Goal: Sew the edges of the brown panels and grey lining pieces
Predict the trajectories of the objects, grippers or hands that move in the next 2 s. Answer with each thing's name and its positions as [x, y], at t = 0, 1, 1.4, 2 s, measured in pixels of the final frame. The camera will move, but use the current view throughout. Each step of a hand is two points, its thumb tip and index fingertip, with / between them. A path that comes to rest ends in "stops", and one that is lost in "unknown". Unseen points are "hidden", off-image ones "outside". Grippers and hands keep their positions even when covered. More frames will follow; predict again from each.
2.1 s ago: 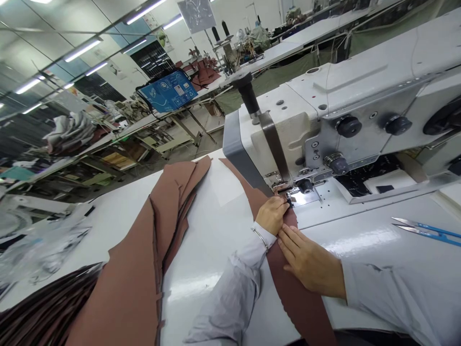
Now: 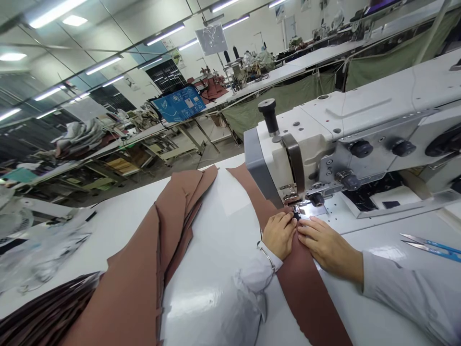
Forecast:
curved brown panel: [294, 254] [288, 240] [281, 236] [279, 229]
left hand: [295, 229]/[298, 221] [292, 220]/[295, 212] [288, 211]/[294, 203] [288, 209]/[281, 196]
right hand: [308, 242]/[297, 240] [306, 264]/[294, 256] [299, 251]/[288, 241] [299, 249]/[287, 238]

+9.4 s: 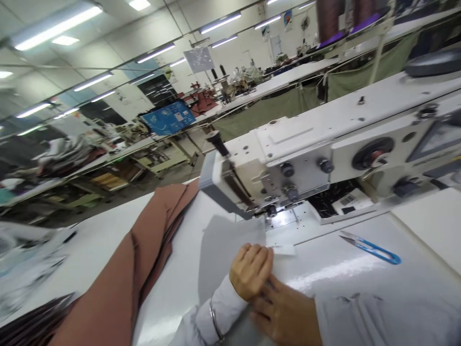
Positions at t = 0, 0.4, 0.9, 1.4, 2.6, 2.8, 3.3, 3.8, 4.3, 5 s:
brown panel with grey backing: [227, 274] [231, 312] [231, 304] [232, 302] [252, 304] [252, 304] [250, 303] [253, 294] [256, 278] [250, 295]
white barcode label: [282, 250] [258, 246] [258, 241] [257, 241] [267, 243] [267, 243] [267, 243] [265, 235] [258, 227] [249, 216]
left hand: [268, 260]/[276, 255] [251, 260]/[258, 252] [251, 252]/[264, 249] [251, 251]/[264, 248] [257, 253]/[271, 244] [257, 252]/[271, 243] [257, 251]/[271, 241] [256, 240]/[270, 232] [255, 224]/[266, 215] [245, 229]/[253, 218]
right hand: [253, 329]/[250, 316] outside/[246, 337] [253, 342]/[247, 337] [252, 341]/[247, 336] [274, 283]/[262, 278] [273, 284]/[261, 278] [273, 286]/[260, 279] [270, 274]/[258, 269] [265, 250]/[258, 246] [260, 276]/[248, 269]

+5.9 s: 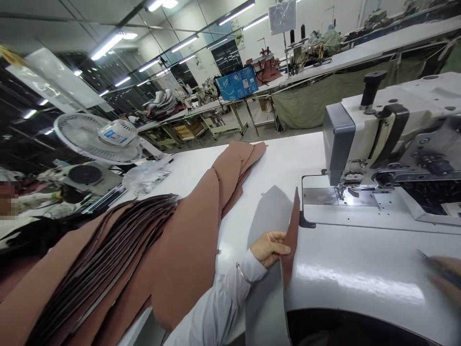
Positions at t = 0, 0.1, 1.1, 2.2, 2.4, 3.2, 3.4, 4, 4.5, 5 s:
brown panel with grey backing: [270, 269] [272, 275] [281, 264] [274, 250] [272, 250] [264, 214] [263, 208] [284, 251] [298, 242] [300, 235]
blue thread snips: [418, 250] [404, 249] [304, 239] [337, 224] [344, 217] outside outside stops
left hand: [292, 253]/[293, 240] [293, 257]/[296, 244] [295, 264]/[298, 250] [296, 269]/[313, 241] [298, 267]/[313, 240] unknown

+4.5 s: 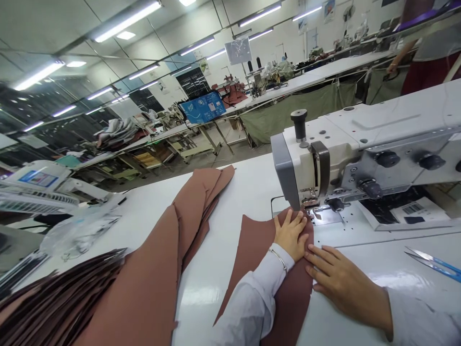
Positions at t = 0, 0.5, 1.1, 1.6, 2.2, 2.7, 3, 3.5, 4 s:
brown panel with grey backing: [274, 288] [274, 279] [283, 282] [282, 276] [277, 250] [273, 245] [274, 246] stops
left hand: [306, 237]/[308, 219] [306, 234]/[308, 217] [308, 237]/[314, 226] [306, 225]/[308, 216] [319, 236]/[306, 213] [298, 277]/[304, 239] unknown
right hand: [311, 285]/[305, 271] [308, 295]/[303, 280] [314, 300]/[306, 293] [359, 292]/[344, 270] outside outside outside outside outside

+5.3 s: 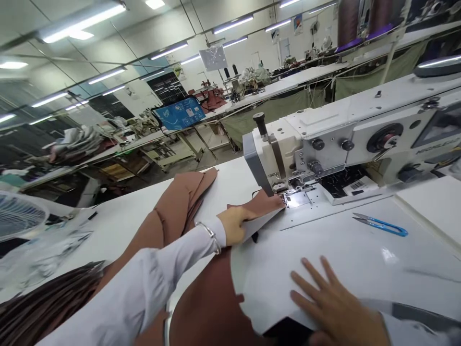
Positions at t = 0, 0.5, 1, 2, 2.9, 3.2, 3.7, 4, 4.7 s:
brown panel with grey backing: [220, 264] [251, 258] [252, 254] [252, 259] [251, 252] [249, 250] [249, 251] [249, 252] [251, 259]
thin white backing sheet: [306, 269] [299, 252] [294, 240] [295, 242] [291, 242] [287, 242] [286, 243] hidden hidden
left hand: [240, 236]/[261, 231] [270, 264]/[284, 239] [270, 256]/[287, 235] [274, 259]/[289, 239] [267, 253]/[285, 233] [264, 252]/[284, 231] [263, 250]/[282, 230] [266, 253]/[286, 235] [273, 261]/[287, 241]

